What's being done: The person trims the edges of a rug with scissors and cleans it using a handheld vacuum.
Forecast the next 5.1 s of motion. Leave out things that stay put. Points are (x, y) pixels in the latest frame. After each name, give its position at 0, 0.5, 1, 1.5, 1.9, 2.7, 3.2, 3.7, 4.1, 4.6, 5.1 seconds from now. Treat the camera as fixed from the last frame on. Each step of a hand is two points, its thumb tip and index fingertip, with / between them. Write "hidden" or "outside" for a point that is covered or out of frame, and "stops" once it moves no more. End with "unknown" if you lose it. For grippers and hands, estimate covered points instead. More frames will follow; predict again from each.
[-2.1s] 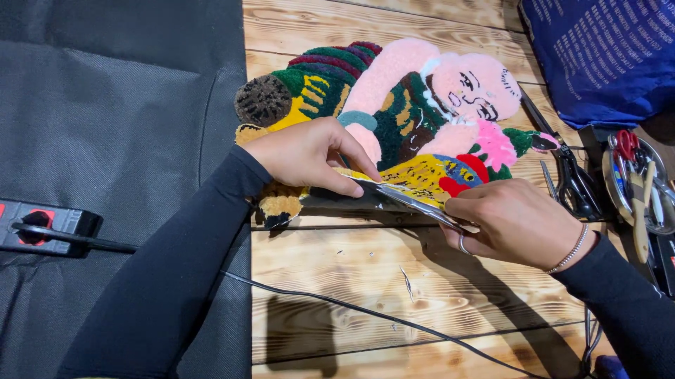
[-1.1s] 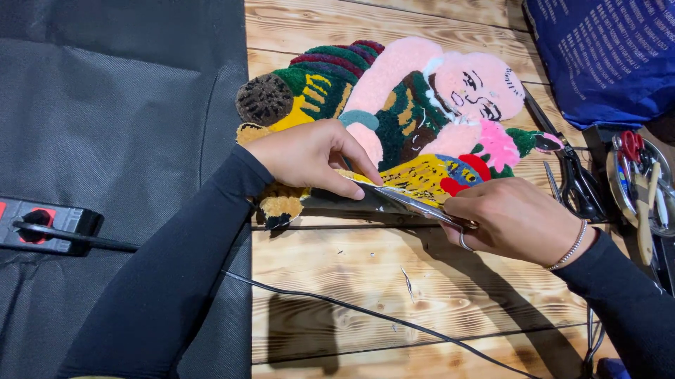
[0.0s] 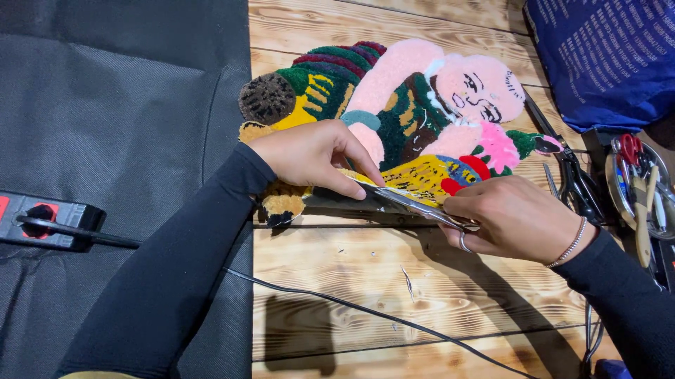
right hand: (450, 239)/(457, 221) (453, 231)/(459, 216) (455, 231)/(460, 217) (445, 237)/(456, 217) (453, 229)/(458, 214) (458, 227)/(462, 213) (455, 234)/(458, 214) (455, 231)/(458, 212) (460, 228)/(459, 214) (451, 233)/(460, 214) (451, 230)/(460, 210)

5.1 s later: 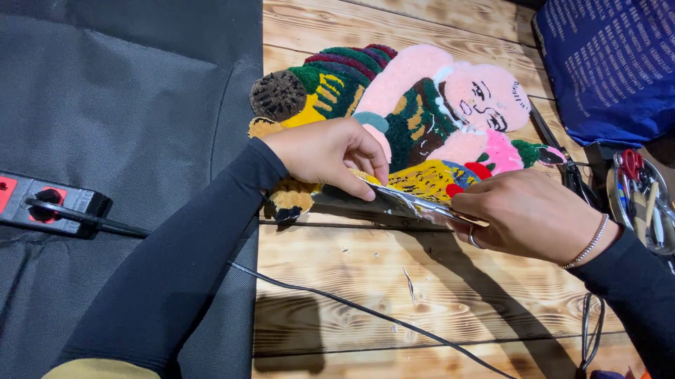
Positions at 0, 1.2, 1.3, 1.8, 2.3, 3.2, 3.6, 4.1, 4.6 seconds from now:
right hand: (458, 234)/(468, 215) (466, 238)/(468, 217) (461, 237)/(466, 216) (464, 232)/(471, 212) (470, 230)/(468, 209) (471, 226)/(462, 209) (463, 233)/(462, 212) (465, 227)/(453, 207) (461, 227)/(455, 207)

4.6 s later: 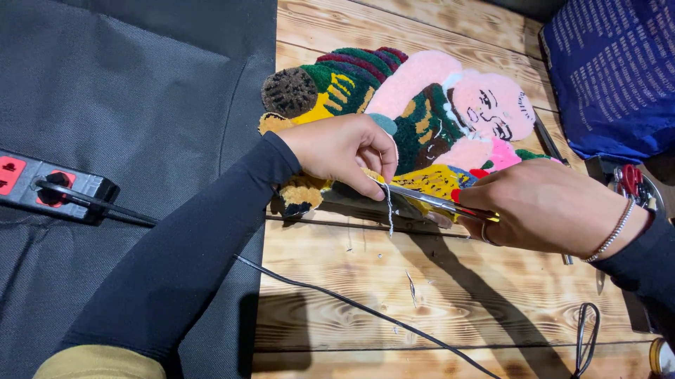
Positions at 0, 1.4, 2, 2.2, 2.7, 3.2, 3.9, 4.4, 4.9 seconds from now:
tufted rug of a child in a green vest with a rooster: (403, 145) (401, 145) (400, 145) (399, 143) (405, 143) (411, 140) (437, 135) stops
slim silver scissors: (435, 201) (432, 204) (427, 198) (443, 191) (465, 187) (441, 141) (497, 107) stops
left hand: (377, 200)/(381, 185) (374, 199)/(380, 185) (370, 202)/(380, 183) (367, 204)/(386, 178) (355, 201)/(377, 179) (373, 176)/(371, 159) (358, 158)/(362, 148) (359, 128)/(332, 144) (362, 140)/(361, 146)
right hand: (471, 230)/(466, 211) (469, 232)/(467, 213) (458, 228)/(459, 207) (461, 238)/(468, 201) (478, 223)/(496, 199) (413, 192)/(427, 177) (442, 163)/(455, 156) stops

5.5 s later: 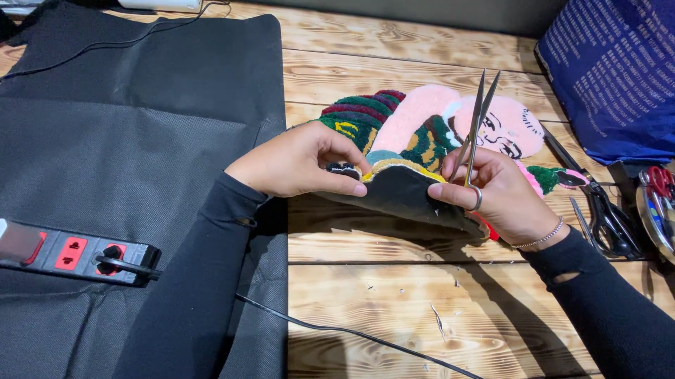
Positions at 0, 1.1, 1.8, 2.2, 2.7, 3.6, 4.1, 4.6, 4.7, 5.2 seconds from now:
tufted rug of a child in a green vest with a rooster: (420, 166) (424, 161) (420, 159) (415, 163) (419, 164) (363, 141) (405, 202) stops
slim silver scissors: (475, 134) (470, 146) (481, 191) (488, 183) (521, 236) (505, 287) (546, 355) stops
left hand: (362, 194)/(370, 176) (379, 196)/(403, 160) (380, 190)/(409, 161) (377, 191)/(392, 166) (374, 190)/(377, 170) (217, 202)/(220, 183) (391, 206)/(406, 193) (408, 226)/(385, 172) (429, 275)/(388, 211) outside/(64, 369)
right hand: (433, 194)/(446, 182) (439, 201)/(448, 190) (469, 230)/(498, 205) (471, 240)/(502, 221) (541, 276)/(539, 264) (520, 330)/(518, 307) (364, 270)/(338, 235) (399, 227)/(385, 173) (396, 203)/(382, 161) (270, 226)/(243, 216)

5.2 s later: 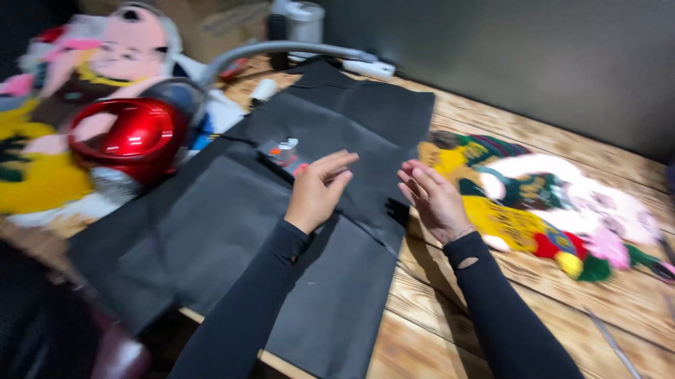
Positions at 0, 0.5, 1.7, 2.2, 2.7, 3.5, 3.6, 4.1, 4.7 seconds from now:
red handheld vacuum with gray hose: (142, 132) (154, 121) (240, 161) (273, 222) (217, 278) (238, 263) (232, 260) (229, 266) (301, 247)
left hand: (349, 167)/(353, 158) (156, 86)/(126, 75) (226, 135)/(195, 110) (271, 175)/(253, 167) (234, 236)/(218, 212) (241, 218)/(221, 200) (235, 210)/(216, 195) (235, 214)/(216, 202) (296, 199)/(277, 193)
right hand: (430, 164)/(407, 163) (361, 127)/(353, 136) (478, 74)/(483, 103) (445, 197)/(443, 171) (364, 290)/(351, 264) (455, 263)/(457, 245) (428, 282)/(417, 253) (369, 271)/(365, 250) (517, 284)/(514, 258)

